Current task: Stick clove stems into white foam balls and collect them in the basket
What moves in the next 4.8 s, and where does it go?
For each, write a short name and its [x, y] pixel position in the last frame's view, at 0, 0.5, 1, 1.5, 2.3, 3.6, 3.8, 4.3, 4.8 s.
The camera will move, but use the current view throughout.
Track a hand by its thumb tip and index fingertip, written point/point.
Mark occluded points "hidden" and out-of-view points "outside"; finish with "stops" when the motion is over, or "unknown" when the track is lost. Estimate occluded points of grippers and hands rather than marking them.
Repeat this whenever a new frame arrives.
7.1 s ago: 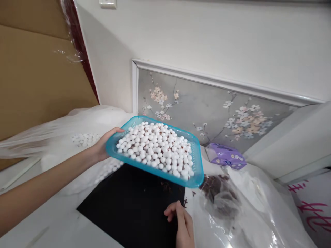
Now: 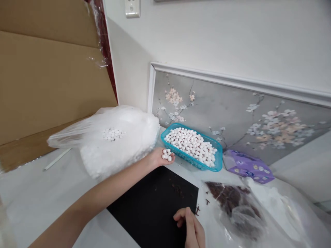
handful of white foam balls: hidden hidden [170, 156] [170, 156] [191, 167] stops
white foam ball: hidden hidden hidden hidden hidden [168, 172] [169, 172] [172, 168] [183, 187]
brown clove stem: hidden hidden hidden hidden hidden hidden hidden [182, 199] [192, 198]
right hand: [188, 207]/[177, 223] [188, 208]/[177, 224] [187, 208]/[177, 223] [187, 208]/[177, 222] [187, 209]/[187, 202] [180, 212]/[176, 197] [185, 213]/[179, 204] [187, 209]/[182, 204] [195, 204]/[190, 202]

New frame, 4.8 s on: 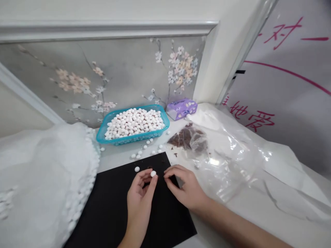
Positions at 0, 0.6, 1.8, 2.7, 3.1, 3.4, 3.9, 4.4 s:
white foam ball: [153, 174] [165, 180] [164, 181] [164, 181] [164, 181] [166, 182] [150, 171] hidden
brown clove stem: [164, 175] [168, 176] [166, 180] [167, 181] [166, 181] [168, 179] [152, 168] hidden
left hand: [157, 177]/[152, 172] [167, 183]/[165, 180] [164, 182]/[164, 181] [164, 183]/[163, 181] [163, 184]/[163, 182] [164, 183]/[164, 181] [151, 173]/[148, 170] [128, 116]/[127, 111]
right hand: [169, 177]/[165, 181] [172, 177]/[170, 181] [168, 186]/[167, 180] [168, 186]/[166, 181] [168, 186]/[165, 182] [169, 188]/[172, 175] [174, 175]/[171, 172] [170, 184]/[165, 184]

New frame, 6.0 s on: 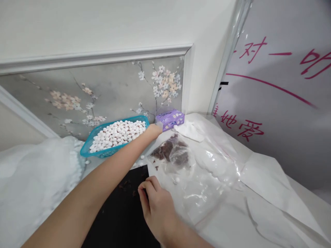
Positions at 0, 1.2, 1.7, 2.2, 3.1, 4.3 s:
right hand: [144, 190]/[139, 192] [143, 193]/[140, 194] [142, 194]/[139, 194] [140, 198]/[137, 194] [138, 199]/[134, 198] [144, 197]/[139, 192]

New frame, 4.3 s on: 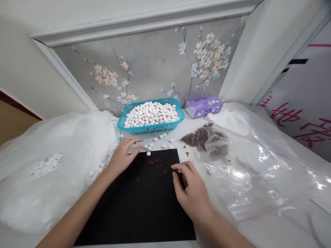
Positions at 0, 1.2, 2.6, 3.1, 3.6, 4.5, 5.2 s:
white foam ball: [146, 146] [166, 168] [169, 173] [167, 174] [168, 172] [162, 163] hidden
brown clove stem: [173, 171] [171, 170] [171, 171] [169, 173] [170, 170] [164, 160] hidden
left hand: [141, 144]/[142, 140] [166, 172]/[166, 167] [168, 175]/[169, 174] [168, 176]/[169, 174] [168, 173]/[168, 172] [161, 162]/[161, 162] [117, 135]/[116, 137]
right hand: [176, 174]/[170, 169] [176, 173]/[170, 169] [173, 178]/[173, 166] [172, 179]/[173, 176] [173, 178]/[175, 168] [169, 179]/[169, 169] [172, 180]/[164, 176]

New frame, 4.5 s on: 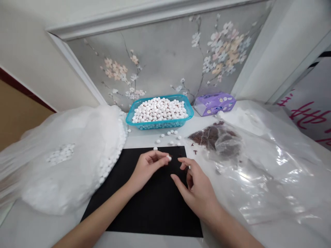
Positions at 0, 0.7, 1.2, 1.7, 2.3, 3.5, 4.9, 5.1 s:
white foam ball: [129, 130] [129, 130] [139, 136] [177, 177] [178, 177] [175, 175] hidden hidden
left hand: [168, 158]/[168, 157] [125, 129]/[123, 132] [140, 140]/[139, 139] [176, 179]/[175, 179] [177, 180]/[175, 180] [174, 178]/[175, 177] [157, 153]/[160, 145] [156, 152]/[159, 148]
right hand: [176, 175]/[176, 165] [178, 176]/[171, 171] [181, 172]/[176, 164] [185, 178]/[187, 172] [184, 179]/[184, 178] [179, 182]/[180, 185] [179, 172]/[177, 157] [181, 171]/[178, 158]

